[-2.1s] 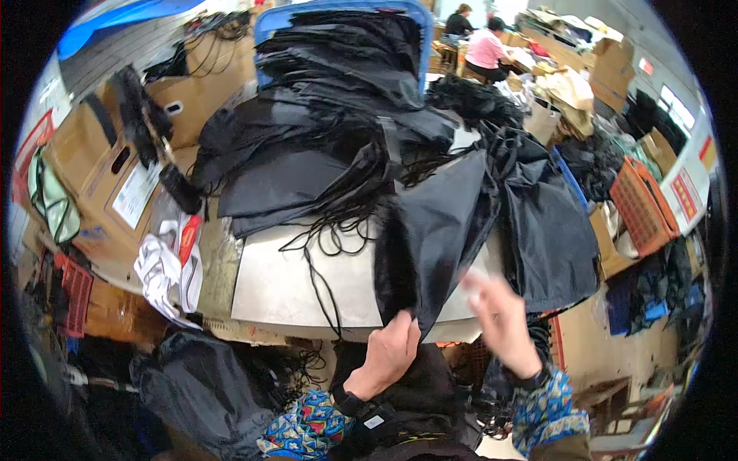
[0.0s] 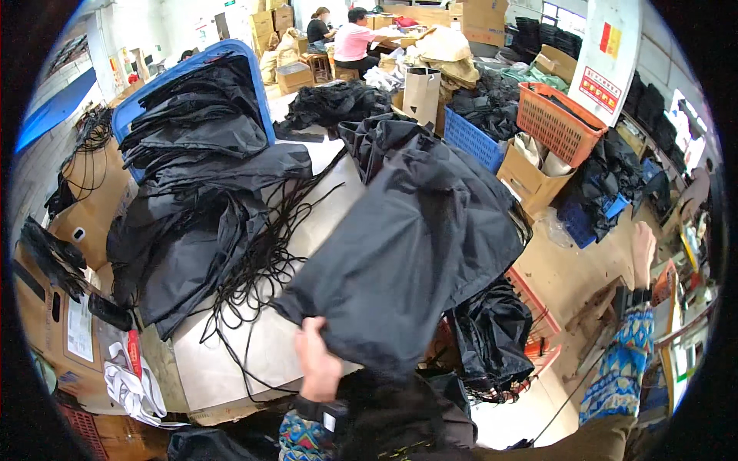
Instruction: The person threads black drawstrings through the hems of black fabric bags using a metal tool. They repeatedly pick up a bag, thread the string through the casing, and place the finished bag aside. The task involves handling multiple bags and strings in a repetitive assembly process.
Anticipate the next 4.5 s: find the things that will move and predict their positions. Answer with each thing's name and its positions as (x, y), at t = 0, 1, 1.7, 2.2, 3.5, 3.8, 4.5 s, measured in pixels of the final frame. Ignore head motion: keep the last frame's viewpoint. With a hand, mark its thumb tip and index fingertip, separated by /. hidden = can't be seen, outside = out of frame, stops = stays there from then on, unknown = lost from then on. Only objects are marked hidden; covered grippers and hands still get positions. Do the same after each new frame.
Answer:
black fabric bag: (386, 259) (365, 197) (402, 209) (411, 260) stops
metal threading tool: hidden hidden hidden (381, 221) (397, 228) (408, 219) (392, 371)
black drawstring: hidden hidden (330, 269) (354, 306) (216, 378) (250, 386) (293, 373)
left hand: (326, 319)/(328, 310) (413, 306)/(396, 273) (316, 388)/(310, 375) (283, 336)/(282, 321) (221, 418)/(211, 401) (345, 387)/(341, 383) (385, 400)/(384, 395)
right hand: (638, 225)/(637, 224) (380, 165)/(376, 164) (398, 153)/(392, 148) (409, 218)/(405, 216) (424, 234)/(408, 223) (427, 221)/(417, 218) (417, 376)/(406, 369)

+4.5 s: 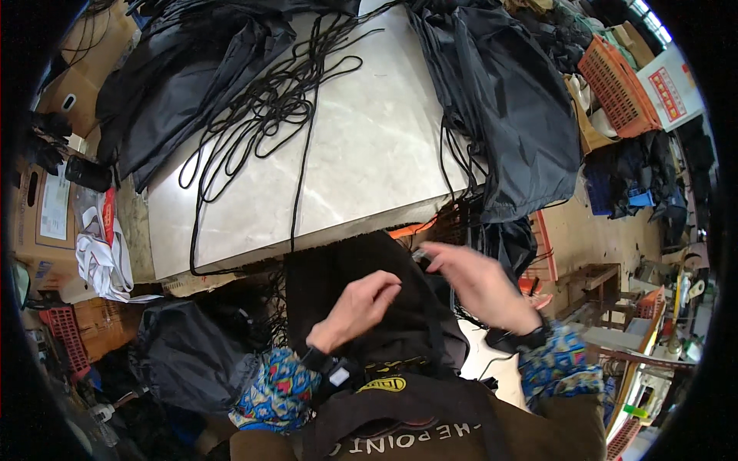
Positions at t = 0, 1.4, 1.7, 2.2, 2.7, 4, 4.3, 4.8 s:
metal threading tool: (422, 254) (418, 212) (469, 177) (542, 125) hidden hidden hidden (448, 87)
black drawstring: (294, 230) (288, 232) (295, 227) (288, 198) (288, 224) (185, 165) (270, 125) (269, 186)
left hand: (394, 289)/(394, 282) (392, 253)/(407, 227) (279, 255)/(283, 247) (267, 221)/(254, 219) (452, 257)/(449, 236) (166, 187)/(180, 177) (208, 148)/(219, 140) (108, 209)/(120, 190)
right hand: (449, 269)/(440, 256) (464, 190)/(446, 199) (568, 137)/(556, 133) (539, 151)/(527, 159) (609, 144)/(600, 144) (478, 45)/(473, 41) (485, 38)/(487, 43) (472, 99)/(469, 95)

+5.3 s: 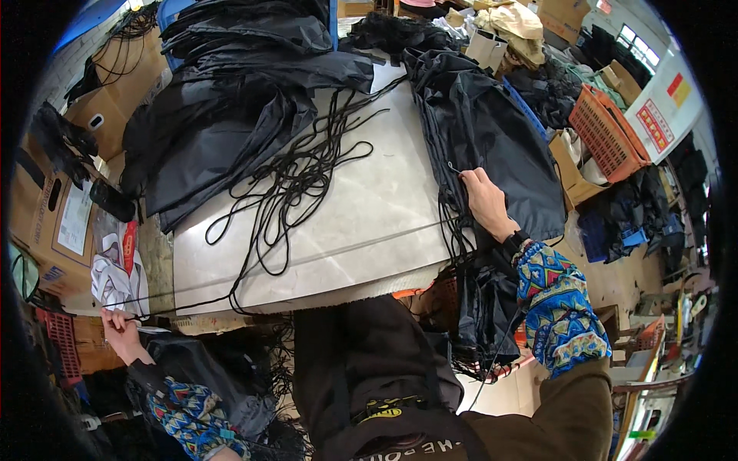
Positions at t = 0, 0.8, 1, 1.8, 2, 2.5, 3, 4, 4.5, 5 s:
metal threading tool: (454, 169) (449, 163) (449, 163) (452, 198) (471, 177) (325, 317) (388, 401) (354, 343) (412, 371) (339, 325)
black drawstring: (288, 267) (285, 265) (316, 276) (316, 241) (218, 275) (345, 304) (298, 332) (324, 302) (312, 330) (324, 327)
left hand: (101, 309)/(106, 311) (364, 251)/(351, 224) (396, 264)/(390, 251) (130, 259)/(130, 252) (108, 323)/(107, 314) (317, 306)/(312, 294) (242, 287)/(245, 275) (339, 315)/(358, 311) (281, 300)/(293, 288) (315, 327)/(319, 321)
right hand: (469, 183)/(466, 177) (459, 171)/(456, 174) (460, 171)/(455, 173) (460, 216)/(455, 228) (479, 202)/(471, 214) (341, 337)/(332, 342) (407, 397)/(400, 398) (370, 354)/(359, 358) (425, 371)/(415, 376) (355, 336)/(339, 348)

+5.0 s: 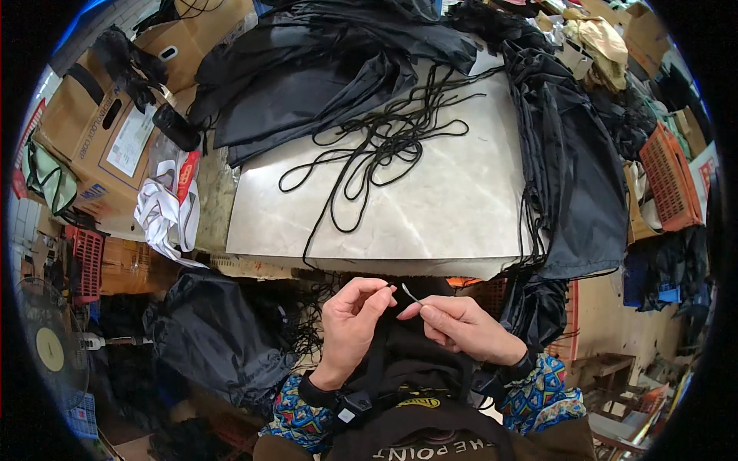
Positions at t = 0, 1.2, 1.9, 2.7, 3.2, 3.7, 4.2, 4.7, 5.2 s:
black fabric bag: (306, 109) (306, 109) (299, 105) (363, 173) (387, 171) (401, 165) (399, 170) (400, 168) (415, 176)
metal threading tool: (411, 295) (422, 336) (549, 219) (419, 214) (434, 280) (441, 278) (442, 294) (430, 287) (448, 284)
black drawstring: (392, 294) (410, 295) (542, 247) (479, 273) (440, 287) (444, 286) hidden hidden hidden
left hand: (385, 292)/(390, 287) (405, 251)/(407, 250) (275, 131)/(275, 126) (316, 283)/(321, 286) (382, 282)/(375, 279) (427, 289)/(424, 280) (413, 271)/(424, 274) (418, 278)/(424, 280) (432, 268)/(435, 281)
right hand: (425, 310)/(402, 320) (441, 347)/(436, 338) (552, 240)/(543, 235) (451, 238)/(435, 216) (436, 297)/(436, 293) (430, 297)/(434, 294) (449, 305)/(452, 309) (431, 300)/(434, 290) (468, 303)/(463, 288)

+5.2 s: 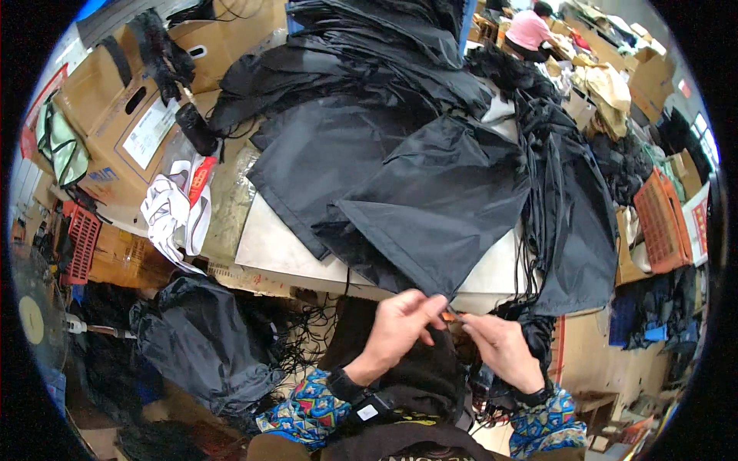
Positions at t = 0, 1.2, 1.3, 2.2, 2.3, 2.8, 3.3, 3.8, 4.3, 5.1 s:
black fabric bag: (432, 213) (499, 206) (498, 210) (458, 228) (464, 225) (471, 223) (465, 220) (460, 219) (445, 221) (436, 208)
metal threading tool: (452, 315) (611, 289) (602, 301) (459, 322) (462, 319) (456, 334) (454, 330) (449, 323) (463, 342) (446, 317)
black drawstring: hidden (578, 288) (570, 301) (461, 331) (465, 330) (461, 339) (459, 334) hidden hidden hidden
left hand: (440, 299)/(441, 310) (412, 293)/(428, 282) (403, 291)/(412, 285) (439, 327)/(435, 328) (440, 326)/(436, 326) (445, 308)/(449, 311) (436, 308)/(442, 311) (440, 312)/(442, 310) (414, 287)/(417, 299) (436, 291)/(422, 309)
right hand: (469, 332)/(466, 319) (606, 290)/(590, 269) (611, 296)/(597, 283) (449, 331)/(445, 325) (453, 326)/(449, 320) (463, 349)/(466, 334) (462, 340)/(462, 328) (457, 336)/(456, 328) (475, 359)/(473, 344) (456, 327)/(448, 332)

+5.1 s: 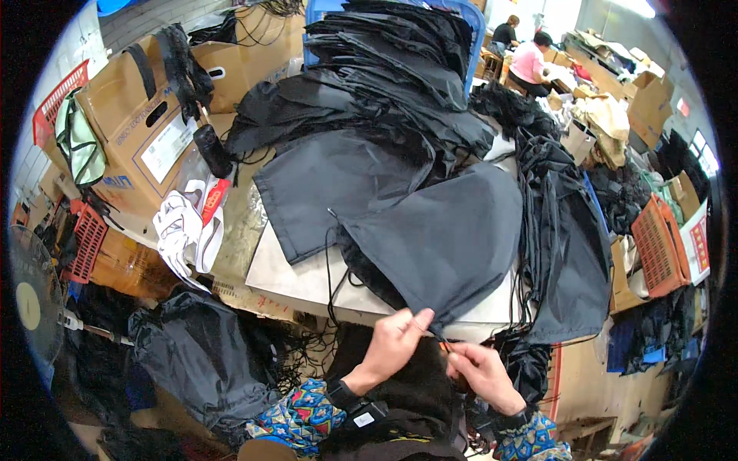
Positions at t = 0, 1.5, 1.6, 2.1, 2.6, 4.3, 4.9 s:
black fabric bag: (438, 242) (464, 248) (465, 254) (457, 247) (334, 178) (364, 221) (344, 235)
metal threading tool: (444, 342) hidden (573, 313) (505, 331) hidden (462, 298) (459, 280)
black drawstring: hidden (500, 336) (511, 340) (485, 340) (293, 289) (406, 295) (302, 341)
left hand: (436, 318)/(422, 334) (461, 342)/(469, 326) (406, 301)/(411, 295) (381, 239)/(372, 235) (239, 182)/(246, 182) (304, 293)/(337, 293) (195, 322)/(212, 306)
right hand: (454, 352)/(446, 356) (527, 351)/(528, 335) (570, 335)/(571, 325) (510, 333)/(509, 331) (359, 312)/(351, 293) (469, 293)/(478, 292) (421, 293)/(423, 258)

